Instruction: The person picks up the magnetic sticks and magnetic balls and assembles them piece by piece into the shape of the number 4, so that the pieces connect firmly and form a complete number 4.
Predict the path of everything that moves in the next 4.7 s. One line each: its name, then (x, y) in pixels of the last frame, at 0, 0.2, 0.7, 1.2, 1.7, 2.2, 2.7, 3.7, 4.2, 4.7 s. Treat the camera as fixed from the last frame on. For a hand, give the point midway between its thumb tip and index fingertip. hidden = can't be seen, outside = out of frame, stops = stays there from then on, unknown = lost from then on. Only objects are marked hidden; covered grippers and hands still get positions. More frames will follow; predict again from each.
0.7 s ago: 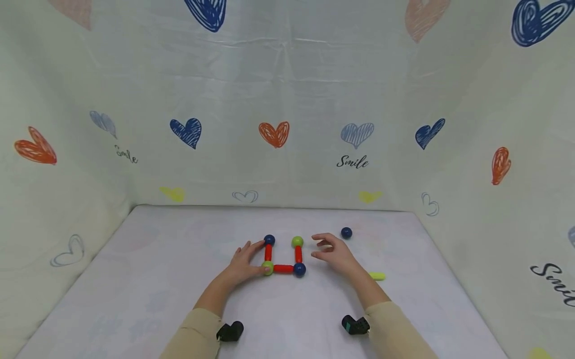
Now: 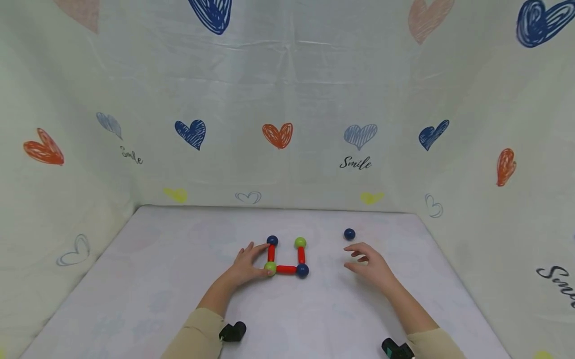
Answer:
yellow-green magnetic stick: (379, 277) (379, 277) (379, 277) (378, 277) (376, 276) (371, 274) (358, 274) (338, 282) (327, 285) (317, 286)
right hand: (343, 260) (350, 263) (365, 271) (371, 281) (370, 280) (366, 278) (352, 277) (329, 280) (318, 281) (310, 285)

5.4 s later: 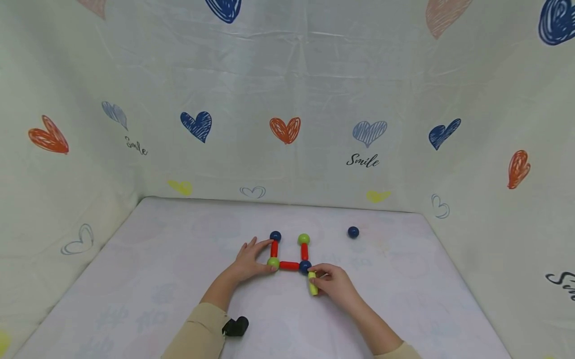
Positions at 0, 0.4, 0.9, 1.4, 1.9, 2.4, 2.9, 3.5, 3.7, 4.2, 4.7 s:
right hand: (306, 280) (302, 281) (303, 281) (303, 281) (303, 281) (313, 268) (336, 248) (348, 238) stops

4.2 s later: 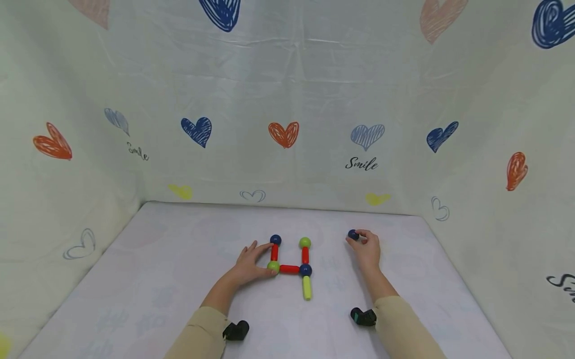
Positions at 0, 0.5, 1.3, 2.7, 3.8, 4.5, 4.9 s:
dark blue magnetic ball: (353, 234) (353, 235) (357, 242) (329, 266) (317, 266) (324, 275) (325, 284)
right hand: (351, 238) (351, 238) (353, 243) (322, 267) (311, 266) (317, 276) (318, 284)

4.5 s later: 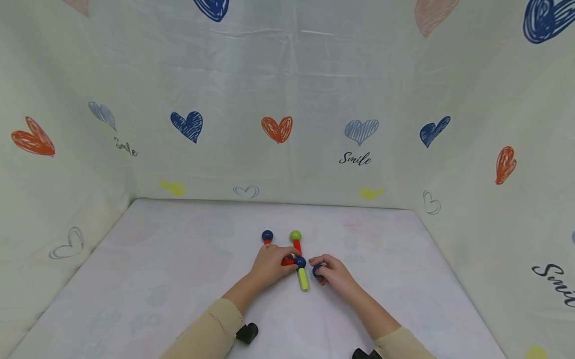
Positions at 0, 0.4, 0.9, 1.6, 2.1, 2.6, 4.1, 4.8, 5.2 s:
dark blue magnetic ball: (319, 270) (320, 279) (321, 283) (318, 283) (314, 289) (310, 295) (308, 296) stops
left hand: (295, 265) (296, 264) (296, 264) (296, 264) (296, 264) (297, 266) (297, 265) (284, 264) (275, 262)
right hand: (312, 271) (313, 279) (314, 283) (309, 285) (306, 295) (306, 299) (302, 303) (303, 297) (302, 289)

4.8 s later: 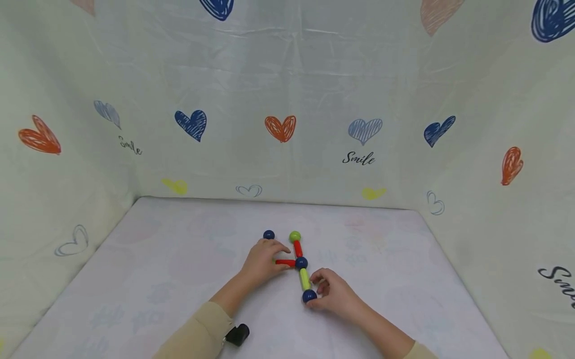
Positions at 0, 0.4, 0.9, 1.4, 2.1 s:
left hand: (286, 263) (278, 262) (273, 264) (273, 265) (275, 258)
right hand: (305, 296) (304, 289) (300, 276) (296, 268) (295, 258)

